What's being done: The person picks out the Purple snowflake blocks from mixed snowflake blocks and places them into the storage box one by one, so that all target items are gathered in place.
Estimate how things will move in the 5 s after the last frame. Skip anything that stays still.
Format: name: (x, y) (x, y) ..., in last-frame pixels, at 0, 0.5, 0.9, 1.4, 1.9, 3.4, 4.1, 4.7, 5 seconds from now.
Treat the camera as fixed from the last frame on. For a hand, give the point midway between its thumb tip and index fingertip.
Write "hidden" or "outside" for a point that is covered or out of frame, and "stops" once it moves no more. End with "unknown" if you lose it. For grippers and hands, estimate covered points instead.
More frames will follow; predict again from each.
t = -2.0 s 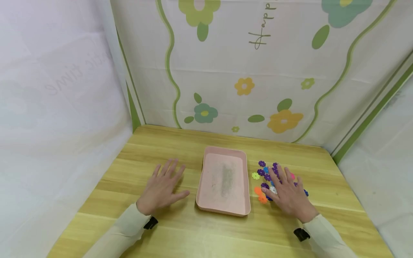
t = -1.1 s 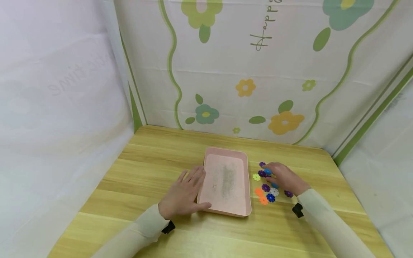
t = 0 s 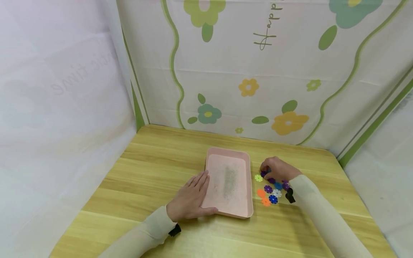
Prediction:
purple snowflake block: (264, 173) (265, 174) (263, 167) (243, 160) (219, 156) (214, 159) stops
right hand: (263, 177) (268, 173) (268, 167) (249, 161) (224, 157) (238, 160) (265, 181) (268, 191) (267, 192)

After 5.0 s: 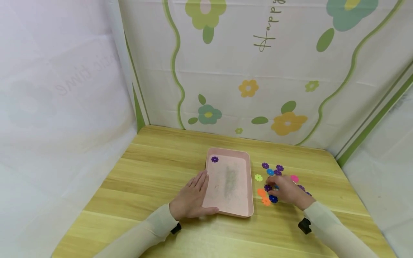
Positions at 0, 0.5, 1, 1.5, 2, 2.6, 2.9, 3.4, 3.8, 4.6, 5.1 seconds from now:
purple snowflake block: (268, 188) (268, 188) (270, 188) (264, 177) (247, 166) (221, 166) (215, 165) (214, 167) stops
right hand: (267, 191) (267, 192) (270, 188) (268, 177) (252, 165) (225, 165) (219, 165) (217, 167) (219, 167) (261, 156) (270, 165)

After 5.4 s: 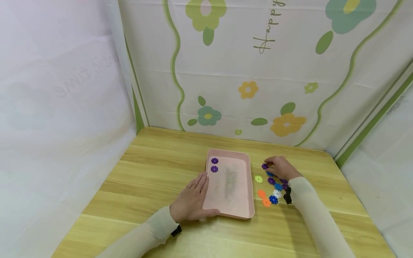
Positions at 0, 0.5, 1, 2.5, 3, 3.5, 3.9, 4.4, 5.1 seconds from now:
purple snowflake block: (265, 166) (266, 168) (267, 170) (218, 175) (215, 179) stops
right hand: (266, 167) (265, 170) (271, 170) (221, 175) (217, 179) (225, 175) (241, 171) (268, 172) (277, 183)

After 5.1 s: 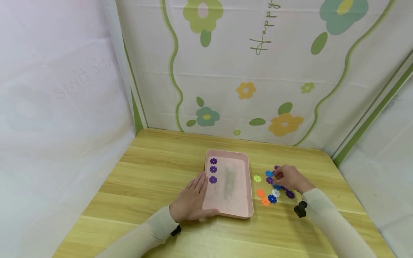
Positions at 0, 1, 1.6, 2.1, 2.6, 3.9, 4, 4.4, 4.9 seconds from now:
purple snowflake block: (270, 181) (268, 180) (263, 176) (243, 179) (222, 185) (213, 190) stops
right hand: (275, 182) (270, 182) (268, 176) (247, 178) (224, 184) (232, 181) (236, 180) (267, 175) (304, 181)

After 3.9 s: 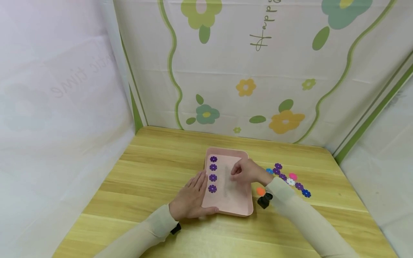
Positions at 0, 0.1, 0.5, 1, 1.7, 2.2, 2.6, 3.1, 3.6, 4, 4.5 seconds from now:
purple snowflake block: (299, 186) (299, 186) (299, 186) (299, 186) (299, 186) (298, 185) (297, 185) (277, 183) (247, 182) (225, 190) (214, 198)
right hand: (232, 180) (236, 178) (267, 173) (304, 179) (302, 188) (302, 189) (303, 186) (283, 184) (251, 181) (229, 189) (217, 197)

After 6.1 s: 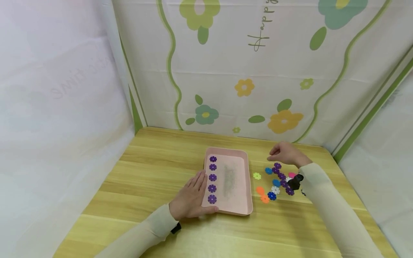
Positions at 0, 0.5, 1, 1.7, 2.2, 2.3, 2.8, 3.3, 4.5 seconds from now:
purple snowflake block: (277, 166) (277, 166) (277, 164) (278, 166) (263, 156) (258, 155) (238, 156) (234, 160) (234, 161)
right hand: (270, 159) (281, 162) (278, 166) (281, 166) (268, 156) (262, 155) (240, 155) (239, 156) (268, 160)

